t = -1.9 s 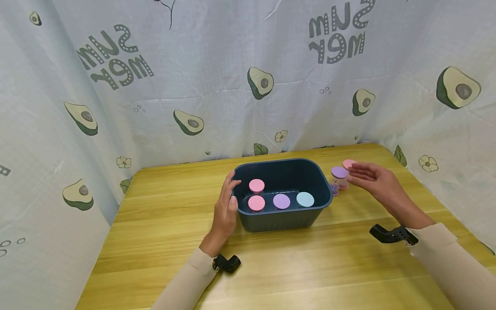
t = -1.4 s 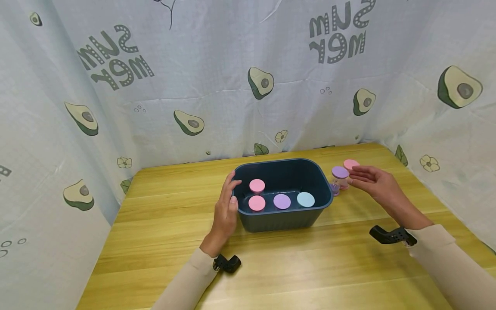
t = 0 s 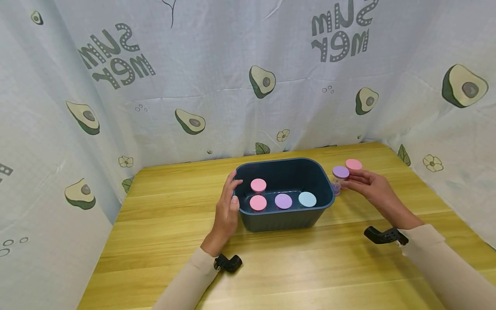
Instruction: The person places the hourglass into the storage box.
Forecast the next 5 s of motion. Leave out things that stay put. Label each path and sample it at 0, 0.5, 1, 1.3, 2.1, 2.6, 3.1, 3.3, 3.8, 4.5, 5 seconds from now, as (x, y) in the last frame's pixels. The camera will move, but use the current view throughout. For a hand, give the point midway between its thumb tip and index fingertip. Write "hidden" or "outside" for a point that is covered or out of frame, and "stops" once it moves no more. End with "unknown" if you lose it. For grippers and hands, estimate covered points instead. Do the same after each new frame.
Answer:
purple hourglass: (338, 183) (335, 180) (334, 179) (334, 179) (334, 179) (335, 179) (337, 178) (337, 177) (339, 172) (342, 161) (338, 156)
right hand: (357, 177) (351, 177) (348, 174) (347, 173) (348, 173) (350, 173) (351, 173) (352, 171) (356, 164) (359, 152) (354, 145)

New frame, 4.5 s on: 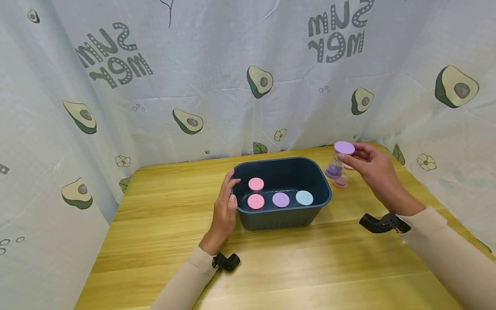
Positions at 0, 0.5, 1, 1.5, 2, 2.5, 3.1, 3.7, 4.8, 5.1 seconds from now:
purple hourglass: (339, 160) (335, 155) (322, 154) (307, 158) (297, 162) (288, 169) (284, 174) (282, 176) (280, 181) (281, 182)
right hand: (355, 151) (350, 145) (337, 144) (321, 146) (309, 151) (299, 159) (295, 166) (293, 170) (290, 179) (290, 181)

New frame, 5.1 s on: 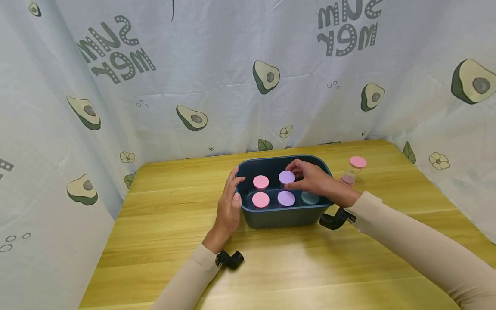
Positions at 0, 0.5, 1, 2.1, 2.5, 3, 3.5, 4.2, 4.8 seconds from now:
right hand: (295, 180) (297, 183) (297, 182) (297, 172) (299, 167) (303, 161) (312, 157) (335, 154) (361, 148)

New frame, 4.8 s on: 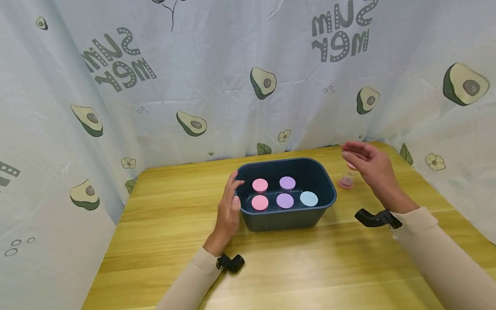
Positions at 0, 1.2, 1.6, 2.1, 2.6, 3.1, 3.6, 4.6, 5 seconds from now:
pink hourglass: (349, 178) (349, 178) (349, 178) (349, 178) (349, 173) (349, 173) (350, 173) (347, 167) (346, 164)
right hand: (356, 149) (372, 152) (371, 156) (368, 159) (366, 161) (364, 163) (364, 163) (363, 156) (362, 154)

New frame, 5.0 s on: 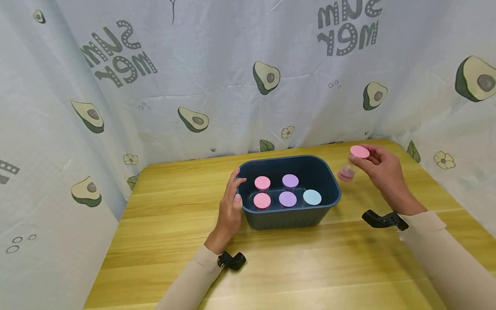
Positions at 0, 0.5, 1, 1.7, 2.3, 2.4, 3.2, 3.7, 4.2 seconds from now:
pink hourglass: (352, 164) (352, 158) (355, 153) (346, 151) (334, 154) (331, 154) (318, 161) (316, 167) (314, 170)
right hand: (369, 152) (368, 147) (371, 141) (361, 140) (348, 142) (345, 142) (328, 150) (326, 156) (324, 160)

